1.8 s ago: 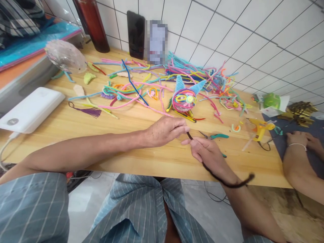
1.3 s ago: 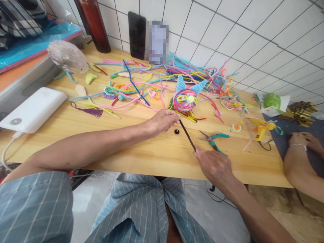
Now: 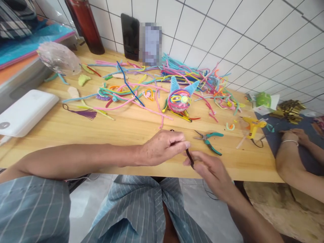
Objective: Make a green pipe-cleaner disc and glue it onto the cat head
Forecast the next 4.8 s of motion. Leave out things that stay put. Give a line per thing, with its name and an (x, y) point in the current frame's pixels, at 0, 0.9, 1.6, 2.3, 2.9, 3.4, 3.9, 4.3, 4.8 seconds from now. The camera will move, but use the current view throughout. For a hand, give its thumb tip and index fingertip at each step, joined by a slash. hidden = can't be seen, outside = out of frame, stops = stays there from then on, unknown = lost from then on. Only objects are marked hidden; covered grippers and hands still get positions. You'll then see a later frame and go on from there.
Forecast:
black pipe cleaner: (191, 161) (188, 156) (236, 153) (185, 125) (179, 129) (184, 145) (204, 152) (208, 143) (182, 134)
left hand: (190, 143)/(173, 148) (181, 119)/(172, 129) (188, 127)/(176, 137) (183, 128)/(174, 135) (175, 129)/(174, 133) (179, 107)/(172, 115) (175, 125)/(173, 127) (180, 114)/(177, 118) (192, 81)/(181, 96)
right hand: (194, 161)/(188, 163) (192, 161)/(183, 152) (193, 134)/(191, 137) (186, 124)/(182, 124) (182, 126)/(182, 129) (178, 118)/(178, 121) (182, 126)/(182, 128) (186, 114)/(187, 118) (186, 96)/(188, 103)

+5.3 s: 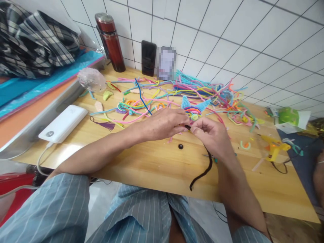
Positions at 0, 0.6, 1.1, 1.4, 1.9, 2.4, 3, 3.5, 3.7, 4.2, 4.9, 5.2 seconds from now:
black pipe cleaner: (210, 159) (207, 154) (203, 153) (204, 153) (208, 156) (188, 150) (195, 149) (191, 155) (197, 158) (183, 140) (203, 150) (189, 148)
left hand: (185, 127)/(186, 129) (182, 123)/(184, 126) (188, 121)/(192, 124) (187, 121)/(187, 122) (190, 122)/(188, 127) (196, 112)/(189, 122) (192, 120)/(186, 124) (198, 116)/(188, 121) (191, 124)/(187, 125) (195, 116)/(187, 120) (194, 121)/(187, 123) (196, 114)/(187, 121)
right hand: (192, 129)/(193, 132) (192, 127)/(194, 130) (195, 123)/(194, 127) (193, 125)/(193, 129) (194, 125)/(195, 129) (191, 121)/(193, 125) (190, 122)/(194, 127) (190, 121)/(193, 127) (189, 125)/(193, 130) (187, 120)/(191, 126) (189, 123)/(194, 128) (187, 120)/(189, 127)

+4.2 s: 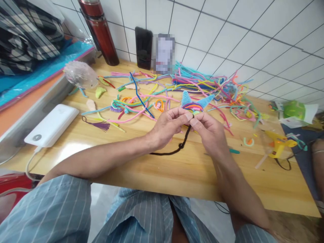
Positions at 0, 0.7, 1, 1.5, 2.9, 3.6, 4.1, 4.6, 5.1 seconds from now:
black pipe cleaner: (184, 142) (207, 153) (192, 151) (203, 152) (188, 145) (201, 170) (202, 167) (195, 162) (188, 158)
left hand: (198, 115)/(188, 119) (196, 120)/(188, 122) (199, 112)/(188, 120) (190, 119)/(187, 122) (202, 114)/(189, 120) (196, 143)/(187, 145) (197, 138)/(188, 137) (195, 137)/(187, 137) (195, 134)/(186, 138)
right hand: (188, 119)/(192, 126) (191, 122)/(196, 128) (189, 119)/(191, 126) (191, 122)/(195, 130) (192, 116)/(191, 126) (190, 143)/(191, 148) (193, 142)/(196, 146) (189, 139)/(190, 142) (183, 140)/(186, 145)

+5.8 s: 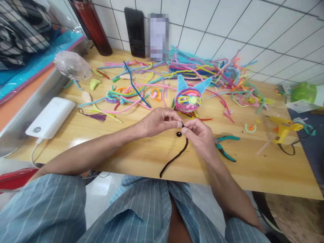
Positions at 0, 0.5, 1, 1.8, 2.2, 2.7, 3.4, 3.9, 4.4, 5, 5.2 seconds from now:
black pipe cleaner: (185, 145) (184, 144) (190, 145) (190, 143) (185, 142) (189, 138) (183, 124) (181, 122) (183, 122) stops
left hand: (184, 126)/(180, 127) (188, 117)/(181, 125) (185, 124)/(180, 126) (186, 122)/(179, 123) (186, 121)/(180, 124) (185, 115)/(179, 123) (184, 117)/(177, 122) (182, 119)/(178, 122) (185, 117)/(182, 125) (189, 127)/(186, 123) (188, 127)/(185, 123)
right hand: (181, 129)/(184, 130) (182, 126)/(184, 129) (183, 128)/(183, 128) (184, 127)/(184, 130) (181, 127)/(182, 131) (185, 125)/(185, 127) (184, 126)/(182, 126) (186, 125)/(181, 126) (190, 124)/(188, 125) (191, 124)/(187, 124) (192, 124)/(189, 122)

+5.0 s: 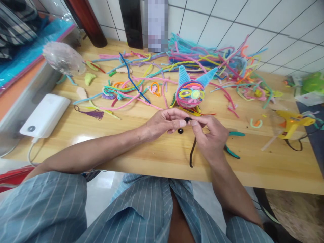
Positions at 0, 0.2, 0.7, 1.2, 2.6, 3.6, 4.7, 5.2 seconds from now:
left hand: (191, 124)/(188, 120) (190, 123)/(187, 119) (185, 124)/(179, 122) (191, 121)/(181, 123) stops

